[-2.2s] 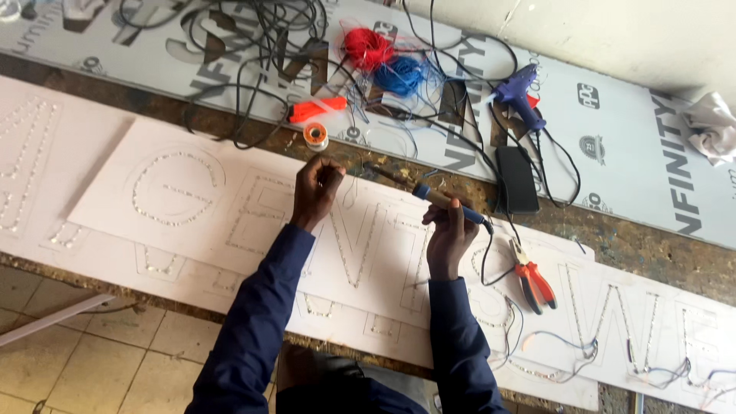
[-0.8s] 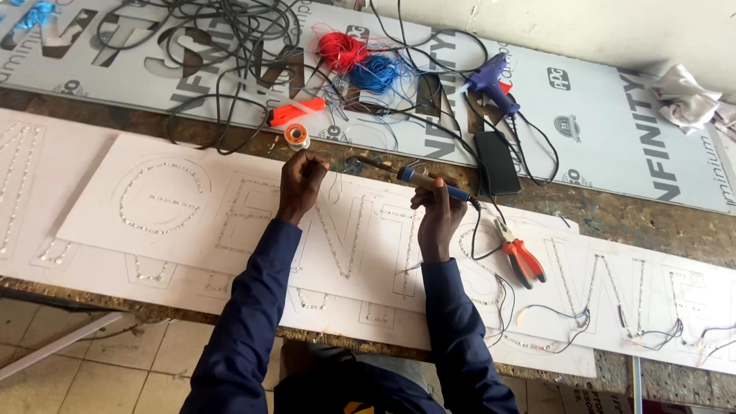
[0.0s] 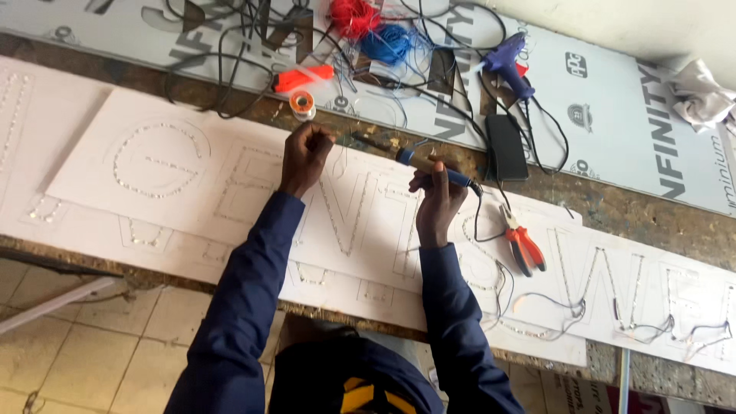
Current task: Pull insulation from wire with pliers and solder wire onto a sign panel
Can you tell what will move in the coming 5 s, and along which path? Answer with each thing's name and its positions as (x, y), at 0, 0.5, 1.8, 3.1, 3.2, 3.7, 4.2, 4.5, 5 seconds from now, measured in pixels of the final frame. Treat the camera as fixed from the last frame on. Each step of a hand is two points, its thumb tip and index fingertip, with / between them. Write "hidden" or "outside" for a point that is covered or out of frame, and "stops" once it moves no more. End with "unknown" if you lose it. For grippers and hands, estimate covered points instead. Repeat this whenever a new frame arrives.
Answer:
blue and tan soldering iron: (421, 162) (416, 163) (411, 162) (409, 163) (409, 163) (413, 163) (421, 161) (435, 159) (447, 157)
right hand: (440, 162)/(431, 159) (433, 163)/(425, 160) (430, 162)/(422, 158) (429, 162)/(421, 158) (430, 162)/(421, 158) (433, 162)/(424, 159) (444, 163)/(432, 158) (459, 160)/(447, 154) (472, 159)/(459, 153)

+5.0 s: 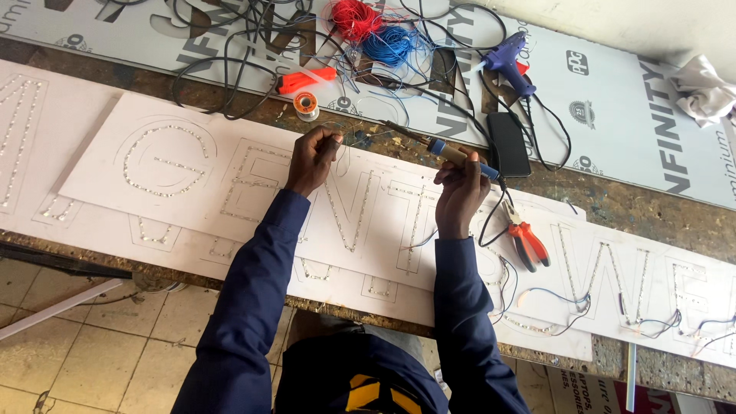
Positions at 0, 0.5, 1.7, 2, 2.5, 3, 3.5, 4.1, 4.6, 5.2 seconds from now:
blue and tan soldering iron: (450, 153) (481, 149) (499, 160) stops
short blue wire: (425, 239) (425, 239) (425, 239) (425, 239) (425, 239) (425, 239) (425, 239) (456, 236) (478, 234) (415, 192)
thin pale wire: (343, 161) hidden (369, 191) stops
left hand: (338, 137)/(343, 141) (357, 151)/(357, 159) (460, 177)/(456, 185) (474, 161)/(472, 168) (434, 167)/(436, 170) (439, 176)/(441, 175) (432, 172)/(429, 165) (447, 213)/(442, 210) (433, 212)/(441, 206) (404, 137)/(410, 137)
right hand: (474, 154)/(461, 149) (506, 158)/(494, 150) (525, 167)/(509, 163) (526, 167)/(509, 164) (524, 168)/(511, 163) (526, 169)/(513, 165) (526, 171)/(512, 165) (527, 172)/(513, 166) stops

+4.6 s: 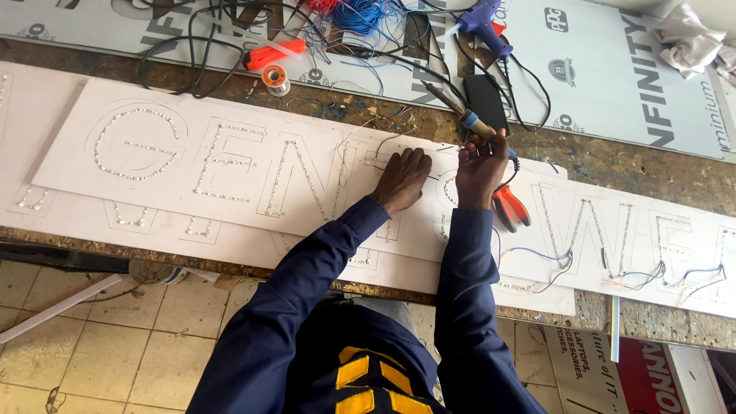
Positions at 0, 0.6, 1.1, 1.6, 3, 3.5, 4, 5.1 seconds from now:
blue and tan soldering iron: (478, 127) (476, 126) (461, 129) (440, 137) (422, 141) stops
short blue wire: (432, 177) (380, 144) (326, 110) (322, 143) (333, 149) stops
left hand: (415, 180)/(422, 174) (372, 99)/(378, 98) (332, 121)/(336, 115) (330, 136)/(332, 137) (335, 147)/(336, 145) stops
right hand: (503, 132)/(489, 128) (499, 131)/(488, 132) (489, 129)/(475, 127) (472, 129)/(452, 128) (453, 128)/(436, 132) stops

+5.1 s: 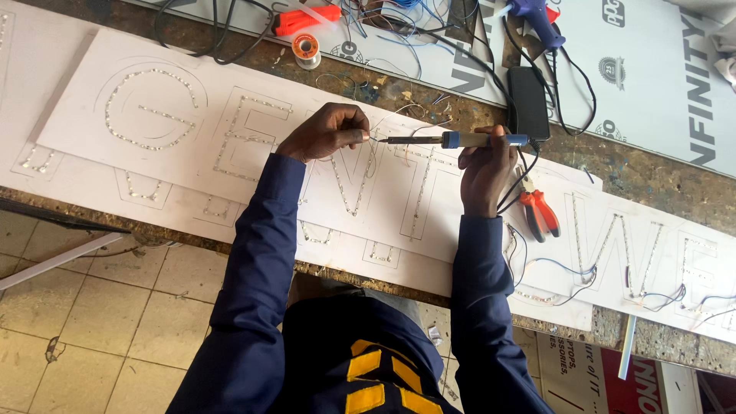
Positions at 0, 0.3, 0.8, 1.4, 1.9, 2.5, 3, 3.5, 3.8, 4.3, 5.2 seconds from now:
blue and tan soldering iron: (462, 139) (462, 140) (462, 140) (462, 140) (465, 139) (474, 135) (497, 123) (470, 112) (488, 122) (497, 123) (489, 123)
short blue wire: (369, 138) (369, 138) (370, 139) (371, 139) (371, 135) (369, 157) stops
left hand: (368, 138)/(369, 136) (367, 138)/(369, 137) (368, 140)/(369, 138) (369, 140)/(370, 138) (370, 134)/(369, 136) (365, 115)/(360, 128) (354, 105)/(356, 119) (340, 82)/(344, 94) (344, 89)/(346, 95) (317, 74)/(325, 75) (406, 179)/(411, 178)
right hand: (499, 129)/(478, 130) (499, 129)/(478, 130) (499, 129)/(478, 131) (499, 130)/(478, 130) (504, 129)/(481, 131) (508, 131)/(486, 127) (528, 117)/(505, 113) (496, 112)/(481, 116) (515, 126)/(496, 121) (525, 126)/(507, 126) (519, 128)/(499, 126)

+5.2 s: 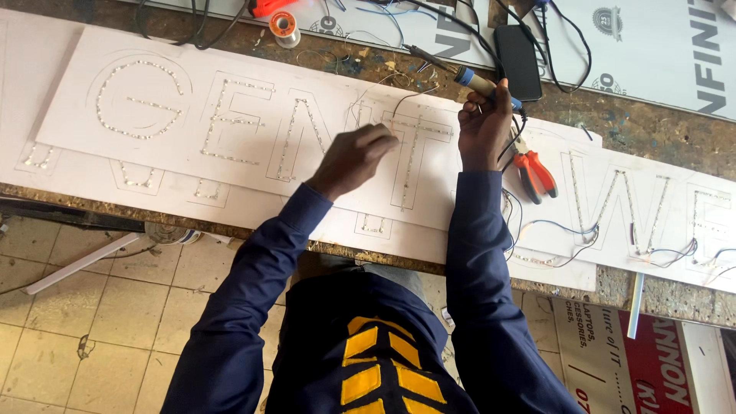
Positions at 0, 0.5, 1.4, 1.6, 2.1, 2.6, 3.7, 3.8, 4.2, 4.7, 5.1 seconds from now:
blue and tan soldering iron: (475, 82) (482, 87) (494, 90) (493, 90) (484, 87) (483, 87) (488, 82) (485, 83) (481, 83) (490, 77) (500, 84)
long white sign panel lettered GENTS WEAR: (439, 164) (439, 164) (443, 145) (438, 134) (435, 125) stops
thin pale wire: (346, 123) (346, 123) (346, 123) (346, 123) (365, 98) (372, 97) (375, 90) (377, 90) (375, 89) (377, 90) (378, 80)
orange solder spool: (284, 29) (284, 29) (288, 16) outside outside stops
left hand: (390, 143)/(396, 142) (403, 191)/(412, 197) (414, 193)/(410, 179) (412, 180)/(407, 168) (395, 154)/(399, 148) (378, 145)/(386, 147) (389, 137)/(389, 141) (385, 140)/(386, 144) (388, 138)/(383, 142) (397, 138)/(390, 141) (408, 128)/(399, 132)
right hand: (505, 83)/(486, 83) (511, 90)/(493, 87) (527, 94)/(507, 88) (526, 92)/(506, 86) (519, 88)/(499, 83) (517, 88)/(499, 83) (521, 81)/(502, 77) (519, 82)/(502, 79) (515, 81)/(496, 78) (521, 76)/(504, 74) (532, 80)/(513, 81)

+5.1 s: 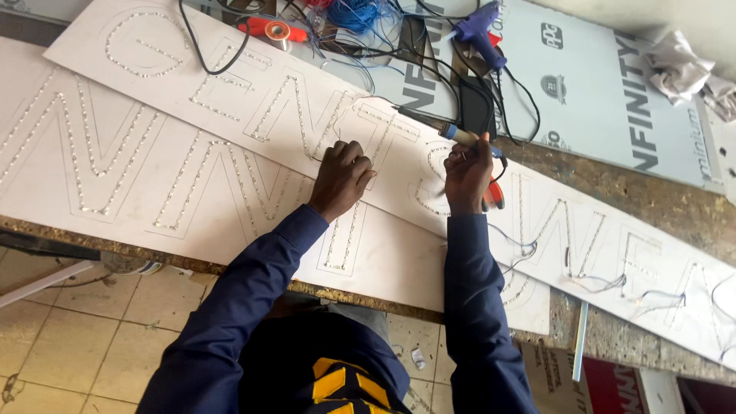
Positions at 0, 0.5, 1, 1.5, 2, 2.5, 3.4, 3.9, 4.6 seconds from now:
blue and tan soldering iron: (459, 136) (453, 136) (449, 138) (448, 138) (448, 142) (441, 144) (442, 150) (440, 151) (436, 152)
right hand: (486, 135)/(470, 134) (482, 136)/(465, 132) (480, 135)/(461, 133) (479, 134)/(461, 133) (479, 135)/(460, 136) (470, 131)/(453, 136) (471, 133)/(456, 143) (468, 133)/(454, 143) (464, 135)/(450, 146)

